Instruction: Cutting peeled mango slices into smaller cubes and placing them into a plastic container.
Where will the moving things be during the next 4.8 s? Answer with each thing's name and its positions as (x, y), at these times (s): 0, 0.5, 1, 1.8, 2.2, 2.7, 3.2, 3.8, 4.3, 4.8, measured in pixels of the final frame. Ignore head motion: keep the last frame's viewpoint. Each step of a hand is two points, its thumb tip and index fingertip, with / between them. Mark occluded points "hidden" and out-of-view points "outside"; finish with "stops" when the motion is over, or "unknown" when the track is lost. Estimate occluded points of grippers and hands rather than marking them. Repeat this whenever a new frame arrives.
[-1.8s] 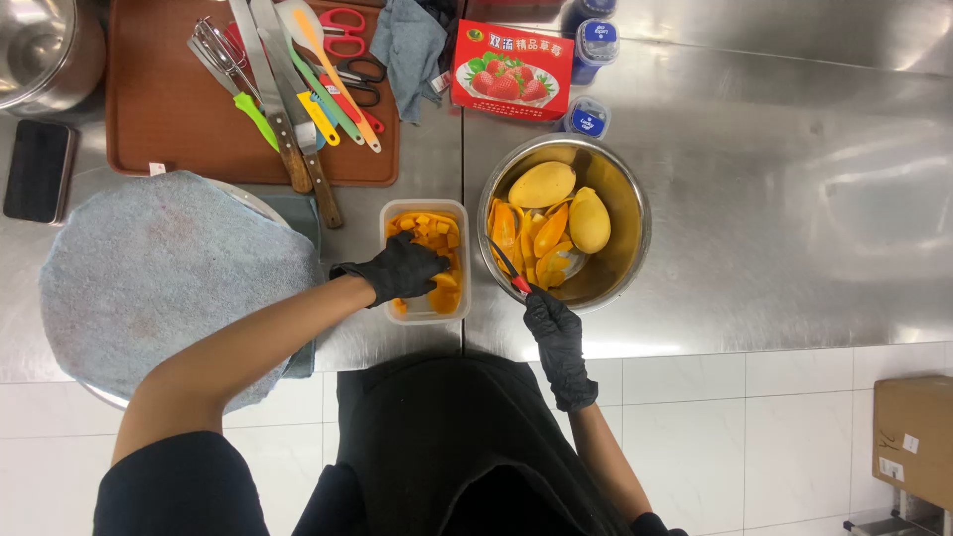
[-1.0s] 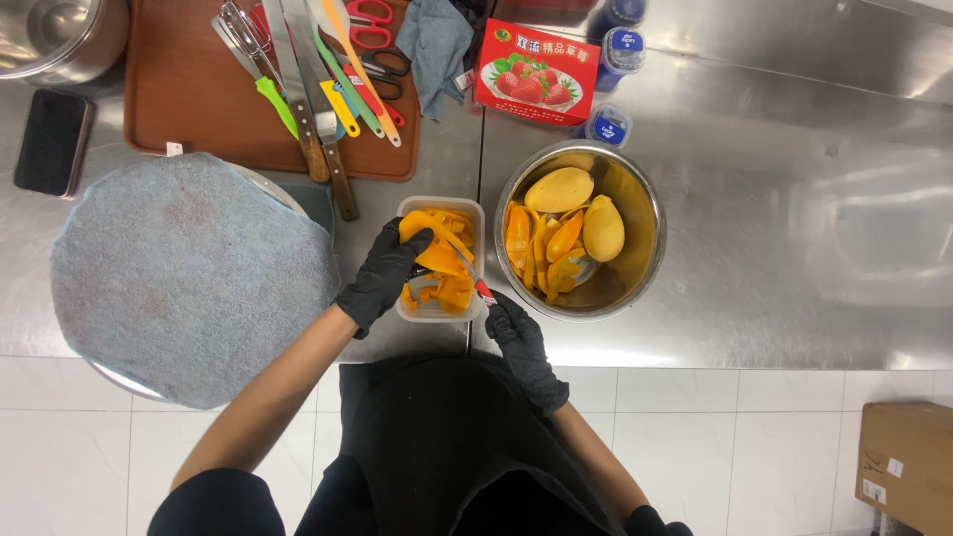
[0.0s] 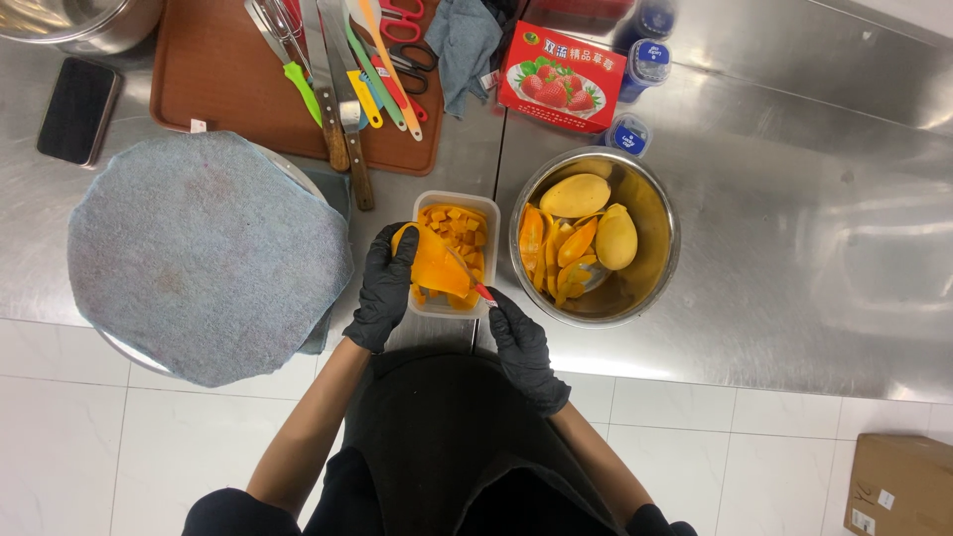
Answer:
small red-handled knife: (478, 287) (483, 303) (493, 310) (488, 290) (477, 275) (465, 258) (466, 307) (485, 301) (481, 282) (478, 268)
large peeled mango slice: (436, 261) (437, 257) (453, 261) (459, 282) (446, 292) (436, 290) (422, 242) (450, 254) (460, 281) (446, 279)
peeled mango strip: hidden hidden hidden hidden (478, 275) (474, 249) (455, 238) stops
left hand: (412, 238)/(413, 230) (409, 221)/(421, 222) (433, 216)/(445, 216) (444, 241)/(457, 235) (439, 240)/(463, 239) (434, 241)/(449, 242) (394, 193)/(410, 195) (429, 204)/(446, 209) (447, 228)/(464, 229) (432, 224)/(454, 222)
right hand: (492, 313)/(490, 290) (497, 328)/(493, 298) (505, 338)/(503, 304) (494, 313)/(495, 278) (496, 294)/(487, 265) (471, 275)/(469, 264) (483, 332)/(477, 302) (493, 322)/(490, 292) (493, 304)/(492, 274) (482, 282)/(478, 255)

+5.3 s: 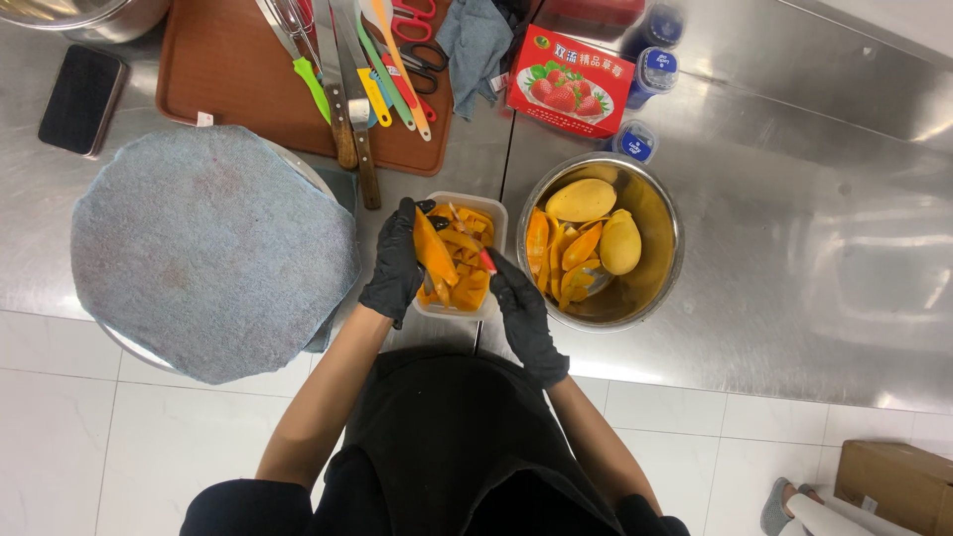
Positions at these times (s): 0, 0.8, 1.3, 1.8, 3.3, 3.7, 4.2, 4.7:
small red-handled knife: (482, 256) (488, 296) hidden hidden (492, 292) (485, 285) stops
large peeled mango slice: (433, 250) (453, 244) (470, 271) (469, 268) (449, 283) (445, 282) (437, 283) (450, 286)
left hand: (406, 202)/(431, 205) (422, 193)/(449, 197) (445, 217)/(469, 219) (418, 219)/(471, 224) (449, 266)/(466, 262) (434, 263)/(454, 260) (427, 268)/(441, 261) (441, 275)/(456, 261)
right hand: (494, 282)/(490, 253) (497, 318)/(495, 291) (498, 307)/(496, 279) (493, 302)/(494, 275) (506, 313)/(501, 289) (499, 304)/(496, 279) (495, 315)/(488, 294) (497, 309)/(494, 282)

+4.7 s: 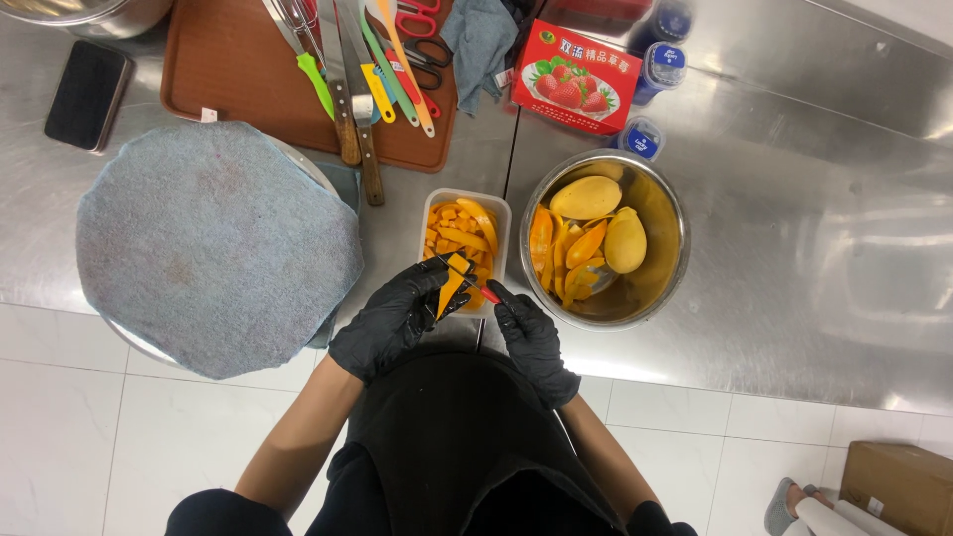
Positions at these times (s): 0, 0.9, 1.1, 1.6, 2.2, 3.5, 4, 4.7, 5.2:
left hand: (440, 276)/(456, 262) (440, 276)/(455, 260) (438, 280)/(446, 259) (439, 273)/(453, 248) (439, 279)/(442, 240) (437, 275)/(439, 239) (442, 283)/(441, 243) (446, 286)/(448, 269) (440, 287)/(443, 253)

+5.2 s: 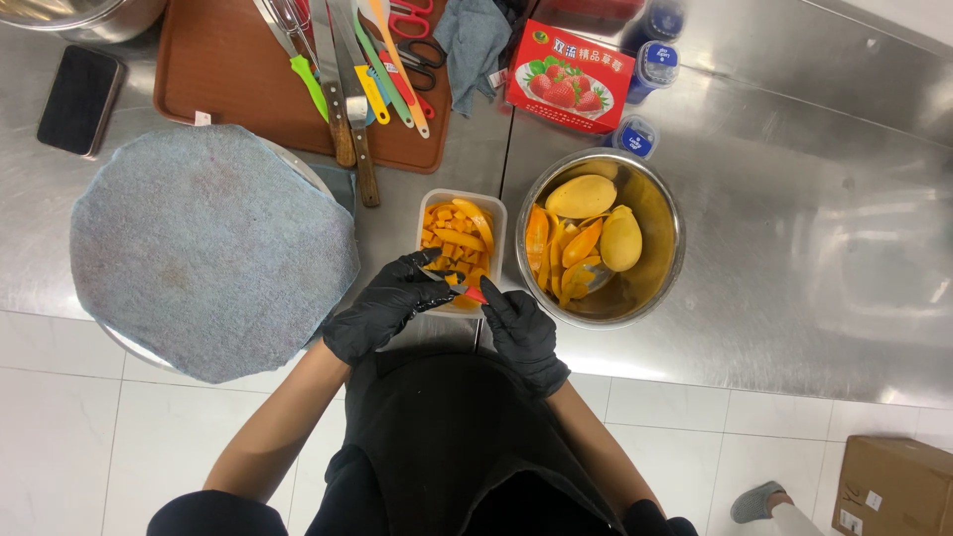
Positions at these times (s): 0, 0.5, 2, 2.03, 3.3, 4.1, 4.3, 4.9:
small red-handled knife: (466, 290) (505, 269) (519, 275) (519, 275) (498, 290) stops
peeled mango strip: hidden hidden (474, 273) (473, 272) (451, 288) (449, 279) (452, 279) (460, 285)
left hand: (442, 286)/(444, 253) (454, 272)/(465, 260) (483, 254)/(495, 248) (484, 256)/(494, 251) (457, 275)/(463, 267) (451, 274)/(459, 262) (453, 270)/(463, 261) (461, 276)/(472, 279)
right hand: (485, 309)/(484, 283) (527, 295)/(514, 293) (535, 306)/(532, 291) (536, 306)/(533, 289) (516, 314)/(514, 287) (514, 314)/(511, 289) (516, 313)/(512, 286) (512, 307)/(510, 280)

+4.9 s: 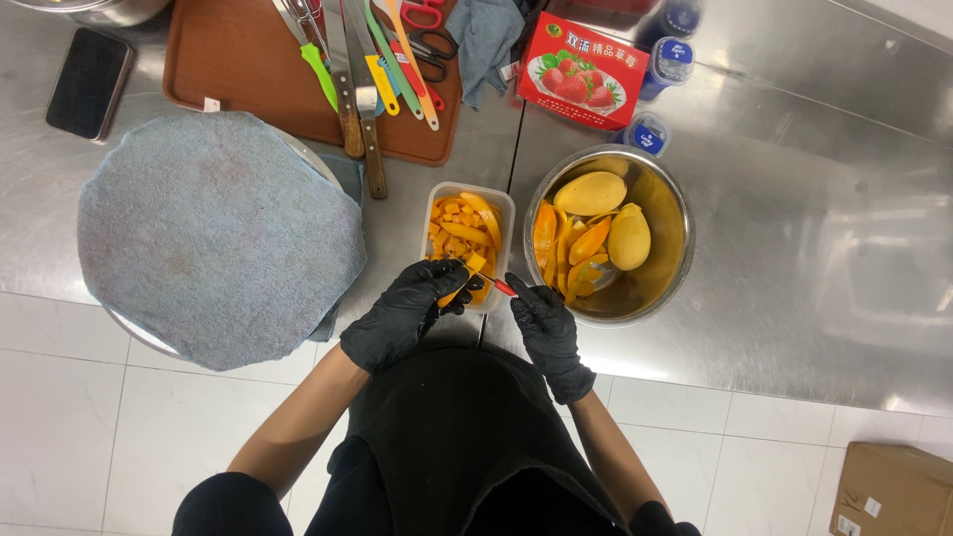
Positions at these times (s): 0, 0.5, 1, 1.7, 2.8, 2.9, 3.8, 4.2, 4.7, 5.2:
small red-handled knife: (496, 283) (492, 290) (493, 283) (498, 291) (499, 290) (509, 288) (538, 277) (532, 287) (511, 291) (494, 289)
peeled mango strip: (460, 281) (455, 270) (463, 273) (471, 274) (469, 261) hidden hidden hidden hidden hidden
peeled mango strip: (466, 232) (466, 232) (466, 232) (466, 232) (466, 232) (466, 232) (481, 253) (487, 262) (481, 287) (448, 282)
left hand: (462, 272)/(473, 275) (451, 270)/(460, 259) (451, 283)/(459, 266) (456, 290)/(468, 268) (460, 282)/(458, 238) (452, 279)/(449, 230) (469, 273)/(469, 259) (493, 251)/(502, 246) (477, 275)/(487, 275) (447, 269)/(459, 266)
right hand: (513, 305)/(510, 277) (510, 312)/(507, 286) (512, 303)/(511, 276) (515, 312)/(516, 284) (517, 311)/(520, 283) (524, 312)/(528, 285) (549, 310)/(550, 291) (545, 312)/(548, 286) (524, 311)/(528, 283) (512, 314)/(513, 284)

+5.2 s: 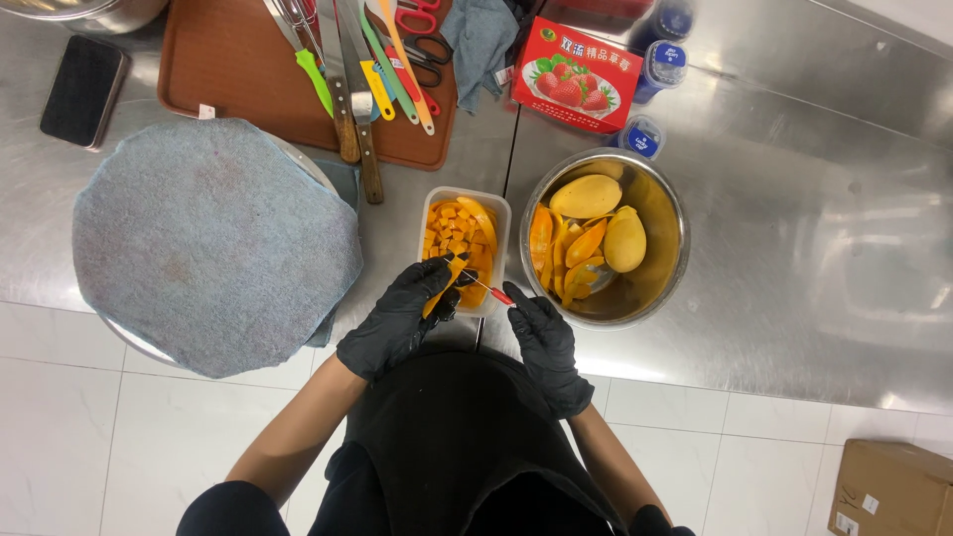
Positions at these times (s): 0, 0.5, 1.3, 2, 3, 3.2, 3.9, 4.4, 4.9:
left hand: (445, 271)/(457, 268) (450, 278)/(462, 267) (442, 268)/(460, 264) (445, 282)/(461, 273) (446, 283)/(464, 268) (441, 285)/(457, 270) (428, 280)/(441, 266) (433, 279)/(450, 265) (442, 293)/(456, 277)

